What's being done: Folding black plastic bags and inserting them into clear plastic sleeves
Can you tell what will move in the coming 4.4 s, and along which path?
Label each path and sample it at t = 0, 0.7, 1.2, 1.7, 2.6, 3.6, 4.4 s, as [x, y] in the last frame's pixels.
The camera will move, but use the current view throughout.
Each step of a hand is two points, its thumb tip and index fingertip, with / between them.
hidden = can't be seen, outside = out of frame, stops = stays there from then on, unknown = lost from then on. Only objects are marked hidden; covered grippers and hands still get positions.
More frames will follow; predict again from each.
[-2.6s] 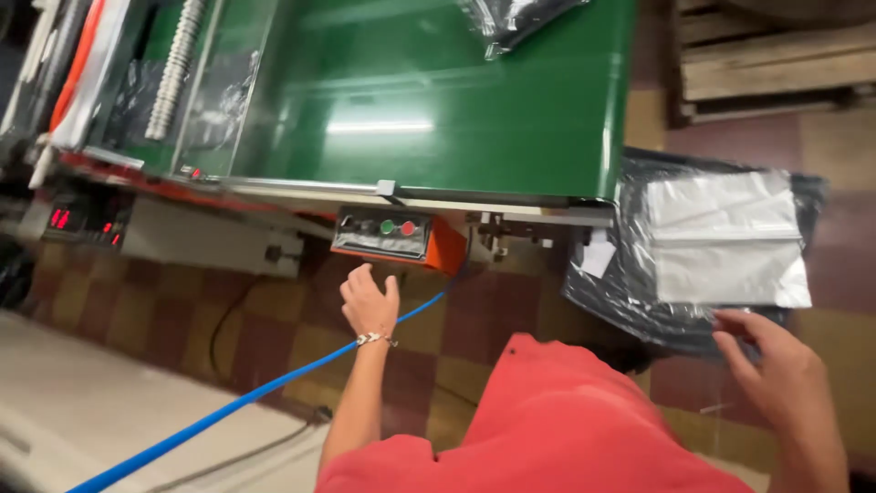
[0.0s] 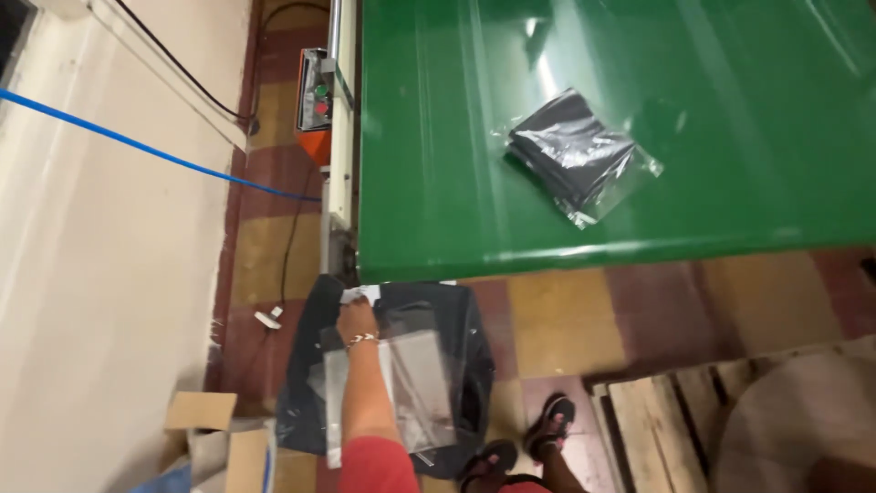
left hand: [369, 308]/[362, 307] [376, 319]/[369, 315] [353, 293]/[344, 299] [350, 297]/[331, 303] [343, 301]/[338, 307] [332, 318]/[331, 317] [611, 228]/[606, 197]

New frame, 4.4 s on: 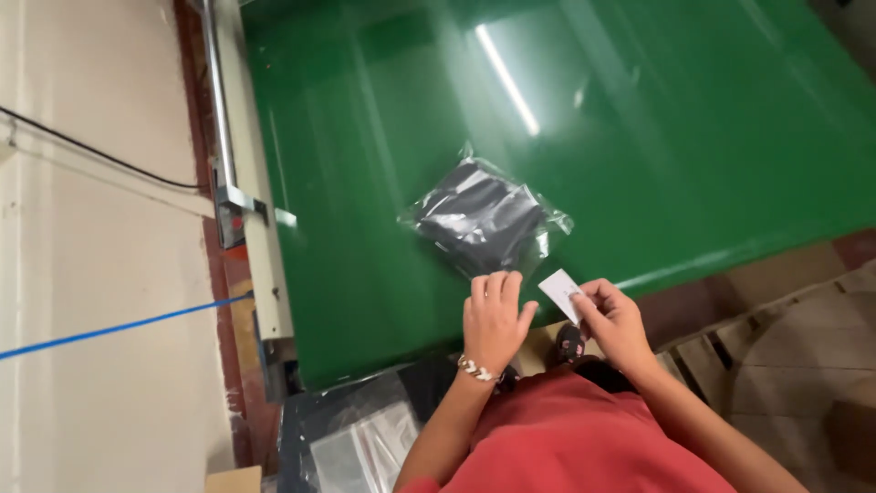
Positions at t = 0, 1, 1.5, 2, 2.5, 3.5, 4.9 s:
clear sleeve packed with folded black bags: [482, 219] [475, 209] [486, 215] [489, 227] [524, 228] outside outside
small white paper label: [561, 293] [495, 230] [467, 230] [450, 209] [631, 284] outside outside
left hand: [533, 305]/[519, 279] [539, 252]/[529, 258] [488, 183]/[484, 183] [553, 218]/[541, 197] [567, 178]/[568, 179] outside outside
right hand: [574, 301]/[572, 302] [518, 234]/[511, 223] [501, 222]/[508, 222] [549, 261]/[513, 272] [534, 258]/[571, 205] outside outside

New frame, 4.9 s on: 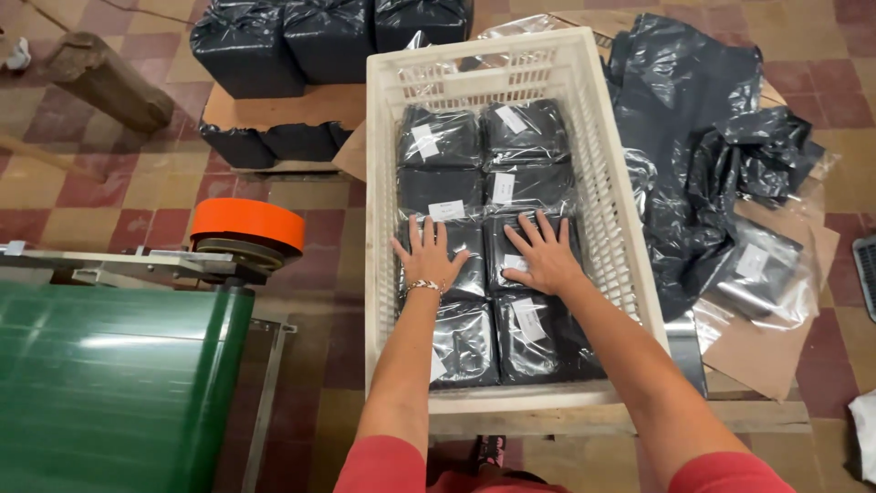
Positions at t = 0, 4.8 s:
left hand: [469, 254]/[443, 225] outside

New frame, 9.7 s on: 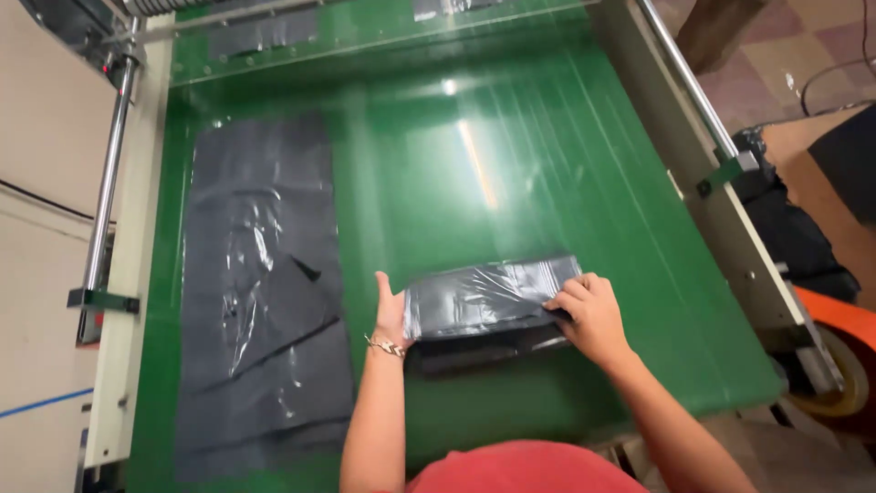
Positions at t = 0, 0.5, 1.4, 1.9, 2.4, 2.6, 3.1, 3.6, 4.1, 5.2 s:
stack of black plastic bags: [490, 310] [506, 321] [517, 358] [509, 359] stops
stack of black plastic bags: [264, 294] [264, 294] [264, 294] [271, 292] [275, 290] [274, 291] [275, 292] [268, 295] [267, 313] [335, 343]
left hand: [384, 272]/[438, 273] [458, 374]/[453, 355] [475, 366]/[458, 334] [226, 377]/[224, 366] [202, 393]/[203, 394] [217, 396]/[213, 393] [283, 361]/[266, 325] [269, 399]/[265, 352] [146, 490]/[158, 472] [225, 312]/[207, 301]
right hand: [558, 316]/[552, 305] [539, 363]/[522, 328] [571, 370]/[589, 352] [311, 331]/[328, 281] [332, 346]/[354, 309] [334, 383]/[360, 343] [337, 349]/[362, 352] [296, 366]/[336, 340] [333, 377]/[325, 368] [347, 291]/[373, 260]

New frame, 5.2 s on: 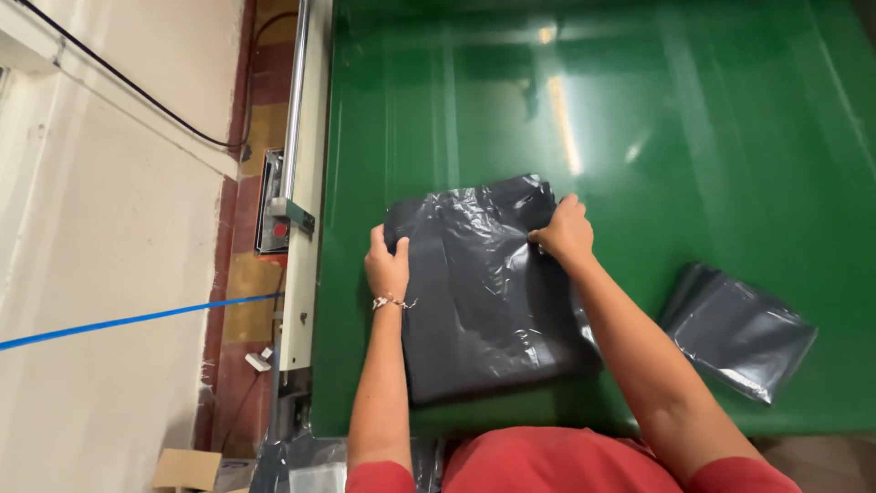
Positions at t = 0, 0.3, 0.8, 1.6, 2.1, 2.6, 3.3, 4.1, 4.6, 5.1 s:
stack of black plastic bags: [739, 333] [739, 333] [739, 333] [739, 333] [739, 333] [739, 333] [739, 333] [739, 333] [731, 338] [686, 350]
stack of black plastic bags: [490, 290] [490, 284] [486, 282] [493, 348] [496, 346] [506, 346] [543, 338] [548, 347] [519, 340] [519, 340]
left hand: [404, 242]/[388, 228] [464, 272]/[448, 258] [469, 291]/[481, 297] [410, 397]/[392, 352] [405, 405]/[416, 399] [449, 424]/[445, 432] [517, 342]/[508, 336] [543, 349]/[520, 330] [698, 330]/[661, 309] [659, 340]/[630, 324]
right hand: [530, 239]/[564, 211] [531, 237]/[562, 217] [516, 232]/[533, 210] [588, 384]/[567, 355] [585, 393]/[574, 387] [498, 434]/[487, 401] [582, 366]/[573, 380] [622, 385]/[641, 345] [741, 343]/[763, 311] [693, 344]/[688, 300]

